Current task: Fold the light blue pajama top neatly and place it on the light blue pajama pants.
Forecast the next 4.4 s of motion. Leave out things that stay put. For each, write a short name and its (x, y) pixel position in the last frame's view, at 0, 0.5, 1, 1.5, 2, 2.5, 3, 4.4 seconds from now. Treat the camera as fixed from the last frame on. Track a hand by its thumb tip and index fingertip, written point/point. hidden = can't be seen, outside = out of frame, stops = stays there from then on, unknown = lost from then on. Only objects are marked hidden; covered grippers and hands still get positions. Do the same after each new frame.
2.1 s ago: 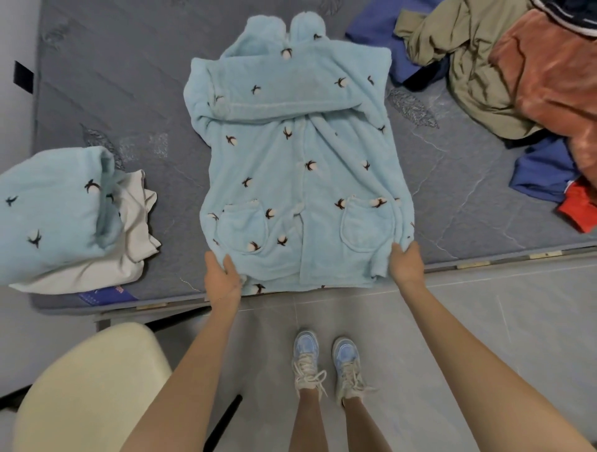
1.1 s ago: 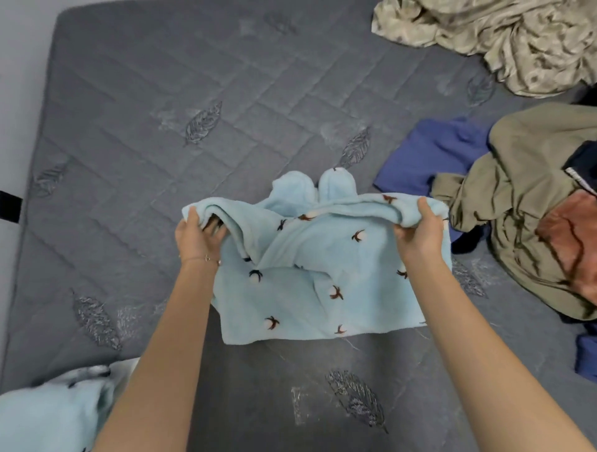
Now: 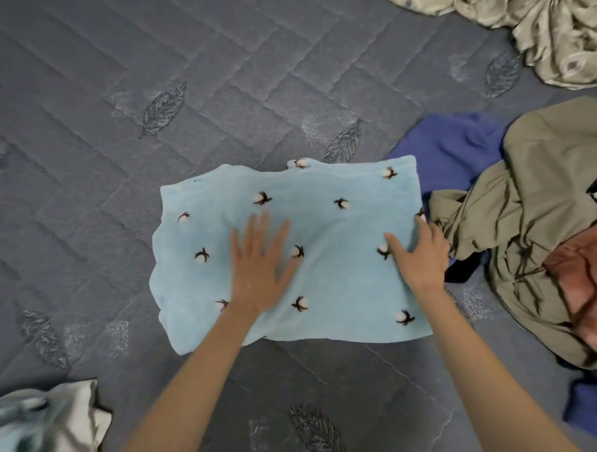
light blue pajama top: (294, 253) (292, 253) (250, 259) (219, 254) (204, 261) (219, 266) (227, 303) outside
left hand: (295, 255)/(285, 219) (352, 302)/(336, 264) (251, 208)/(269, 213) (169, 282)/(165, 278) (194, 261)/(178, 231) (171, 288)/(133, 280) (184, 313)/(156, 286) outside
right hand: (387, 234)/(417, 218) (387, 263)/(384, 255) (282, 227)/(283, 207) (216, 243)/(210, 213) (190, 229)/(204, 201) (208, 238)/(238, 212) (211, 292)/(230, 252) outside

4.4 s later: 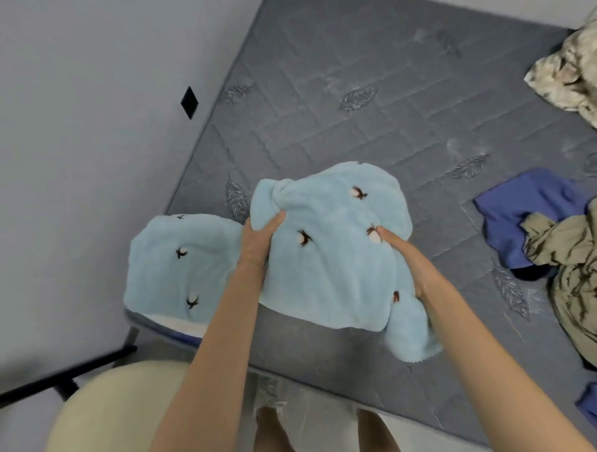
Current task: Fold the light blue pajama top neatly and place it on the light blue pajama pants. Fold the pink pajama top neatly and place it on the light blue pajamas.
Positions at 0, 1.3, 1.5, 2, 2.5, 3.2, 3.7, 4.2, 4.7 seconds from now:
light blue pajama top: (336, 252) (179, 264) (180, 266) (183, 270) stops
left hand: (289, 213)/(276, 208) (111, 221)/(97, 220) (112, 218)/(91, 217) (163, 240)/(156, 214) (167, 244)/(163, 219) (366, 307)/(345, 254) outside/(593, 324) outside outside
right hand: (376, 229)/(364, 228) (193, 248)/(236, 235) (195, 244)/(246, 236) (175, 254)/(203, 234) (187, 256)/(210, 235) (414, 338)/(450, 297) outside outside outside

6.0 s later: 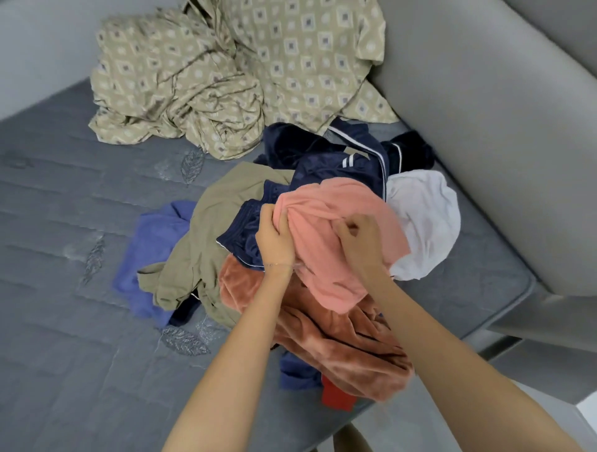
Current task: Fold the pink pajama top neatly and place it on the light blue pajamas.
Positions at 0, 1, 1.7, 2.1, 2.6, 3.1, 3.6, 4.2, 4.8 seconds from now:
pink pajama top: (338, 238) outside outside outside (86, 446) outside (8, 446) outside outside
left hand: (280, 210)/(282, 219) outside outside outside outside outside outside outside outside
right hand: (336, 220)/(341, 235) outside outside outside outside/(110, 411) outside outside outside outside

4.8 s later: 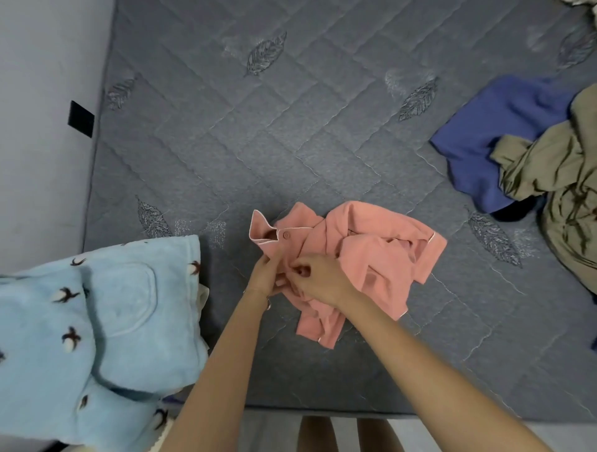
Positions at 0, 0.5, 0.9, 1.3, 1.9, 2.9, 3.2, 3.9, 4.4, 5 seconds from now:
pink pajama top: (350, 266) (329, 273) (315, 299) (323, 287) (339, 273) (332, 273) (335, 272) (335, 267) (335, 265) (335, 262)
left hand: (282, 248)/(290, 258) (248, 225)/(259, 212) (230, 195)/(229, 214) (212, 195)/(223, 209) (328, 252)/(306, 251) (251, 236)/(250, 224) (279, 237)/(274, 233) (256, 219)/(264, 229) (259, 249)/(253, 236) (276, 230)/(263, 208)
right hand: (289, 270)/(288, 277) (280, 209)/(287, 188) (274, 189)/(294, 197) (360, 168)/(363, 151) (351, 245)/(363, 232) (355, 205)/(356, 215) (352, 208)/(351, 215) (357, 232)/(359, 252) (351, 220)/(366, 198) (351, 196)/(344, 195)

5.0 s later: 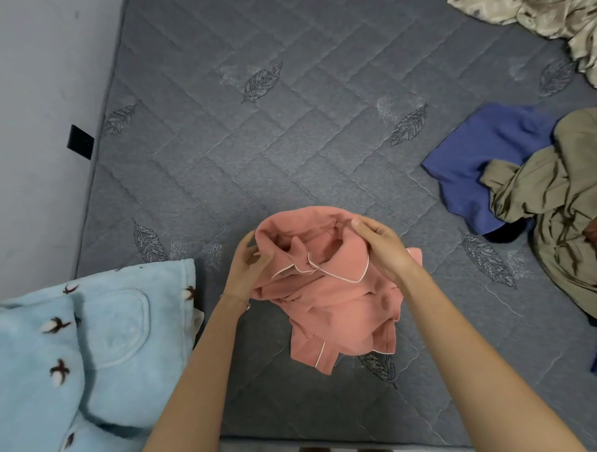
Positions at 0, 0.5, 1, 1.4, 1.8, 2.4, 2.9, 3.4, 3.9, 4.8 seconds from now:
pink pajama top: (331, 287) (329, 282) (320, 270) (348, 289) hidden hidden (392, 271) (360, 258) (366, 269) (349, 265)
left hand: (272, 255)/(259, 232) (280, 237)/(277, 234) (252, 212)/(246, 223) (233, 155)/(216, 180) unknown
right hand: (345, 222)/(339, 220) (326, 231)/(333, 205) (333, 203)/(334, 208) (400, 164)/(454, 216) unknown

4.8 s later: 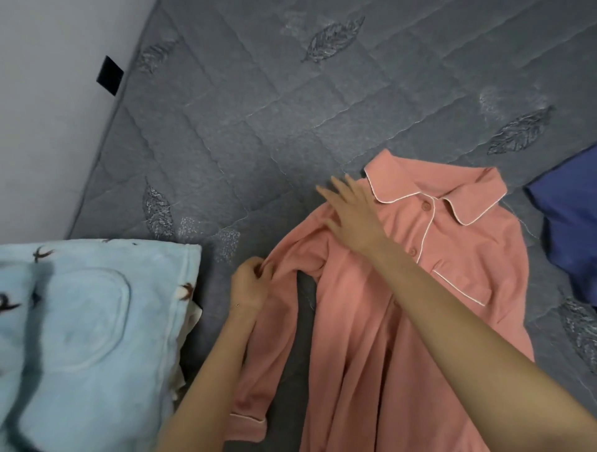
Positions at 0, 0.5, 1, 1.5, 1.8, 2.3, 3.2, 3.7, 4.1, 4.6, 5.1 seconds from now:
pink pajama top: (401, 308) (397, 302) (404, 305) (399, 326) (397, 336) (423, 359) (439, 330) (438, 319) (436, 313) (426, 305) (414, 306)
left hand: (269, 262)/(269, 273) (271, 305)/(272, 312) (254, 266)/(247, 272) (253, 280)/(246, 286) (242, 295)/(227, 304) (287, 211)/(286, 223) (382, 213)/(389, 208) (357, 226)/(350, 232) (340, 203)/(313, 211) (327, 185)/(295, 194) (409, 255)/(414, 234)
right hand: (324, 217)/(321, 187) (355, 182)/(358, 188) (267, 268)/(270, 258) (258, 274)/(252, 261) (283, 228)/(283, 230) (327, 220)/(320, 227) (512, 262)/(496, 277) (528, 270)/(536, 287) (523, 256)/(527, 276) (503, 251)/(519, 278) (483, 264)/(518, 253)

